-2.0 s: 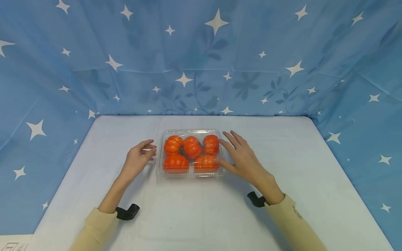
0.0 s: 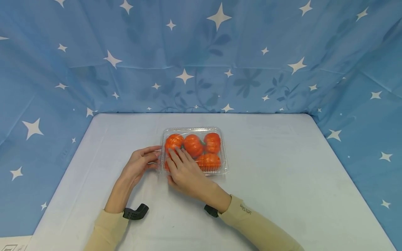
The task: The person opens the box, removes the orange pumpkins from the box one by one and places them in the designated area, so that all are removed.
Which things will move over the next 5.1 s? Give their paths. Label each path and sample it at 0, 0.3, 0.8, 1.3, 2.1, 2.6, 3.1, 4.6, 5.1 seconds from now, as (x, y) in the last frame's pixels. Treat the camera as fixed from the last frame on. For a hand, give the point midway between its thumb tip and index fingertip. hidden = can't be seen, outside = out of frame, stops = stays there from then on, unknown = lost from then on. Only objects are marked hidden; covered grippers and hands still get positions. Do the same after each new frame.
right hand: (171, 166) (170, 165) (170, 165) (172, 167) (192, 166) (210, 164) (220, 158) (222, 161) (225, 149)

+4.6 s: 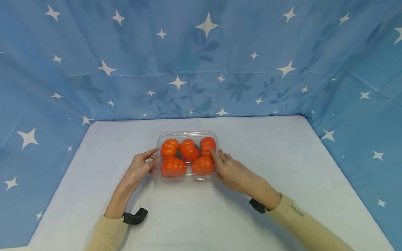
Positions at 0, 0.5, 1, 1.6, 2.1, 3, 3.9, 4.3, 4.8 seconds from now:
clear plastic clamshell box: (188, 156) (188, 156) (188, 155) (188, 165) (188, 167) stops
small orange pumpkin: (208, 146) (208, 146) (208, 146) (208, 146) (208, 146) (208, 146) (208, 146) (209, 165) (210, 165)
right hand: (216, 163) (218, 151) (220, 130) (219, 119) (218, 126) (219, 133) (212, 159) (209, 165) (210, 166)

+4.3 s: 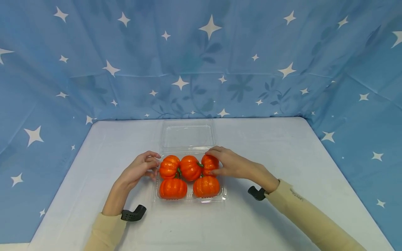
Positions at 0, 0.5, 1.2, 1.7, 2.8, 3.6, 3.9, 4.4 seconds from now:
small orange pumpkin: (210, 165) (211, 164) (211, 163) (214, 161) (227, 145) (230, 136) stops
right hand: (211, 165) (212, 165) (213, 165) (217, 162) (233, 146) (236, 137) stops

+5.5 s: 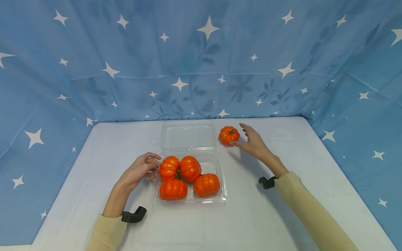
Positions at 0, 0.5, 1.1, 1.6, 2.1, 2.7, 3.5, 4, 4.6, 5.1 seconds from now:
small orange pumpkin: (207, 185) (207, 185) (207, 185) (207, 185) (207, 185) (206, 186) (209, 174) (222, 162) (241, 154) (250, 146)
right hand: (239, 133) (241, 135) (234, 143) (222, 156) (212, 173) (211, 185) (213, 175) (227, 164) (247, 154) (256, 147)

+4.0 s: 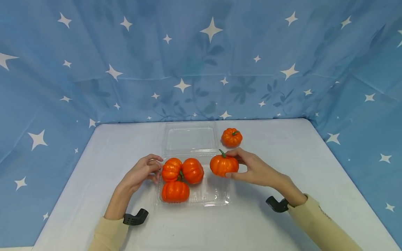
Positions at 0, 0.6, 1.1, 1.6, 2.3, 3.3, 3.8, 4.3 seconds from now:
small orange pumpkin: (224, 165) (244, 156) (253, 148) (254, 140) (251, 134) stops
right hand: (230, 166) (250, 157) (259, 149) (260, 141) (256, 135) (258, 135) (257, 137) (246, 142)

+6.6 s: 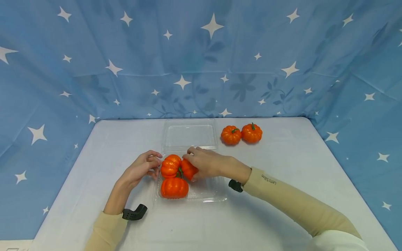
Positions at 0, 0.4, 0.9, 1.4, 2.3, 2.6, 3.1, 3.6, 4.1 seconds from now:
small orange pumpkin: (190, 168) (192, 168) (195, 168) (197, 168) (199, 168) (200, 165) (205, 159) (215, 151) (232, 148)
right hand: (190, 170) (191, 169) (195, 170) (199, 168) (204, 167) (206, 165) (212, 160) (224, 152) (241, 149)

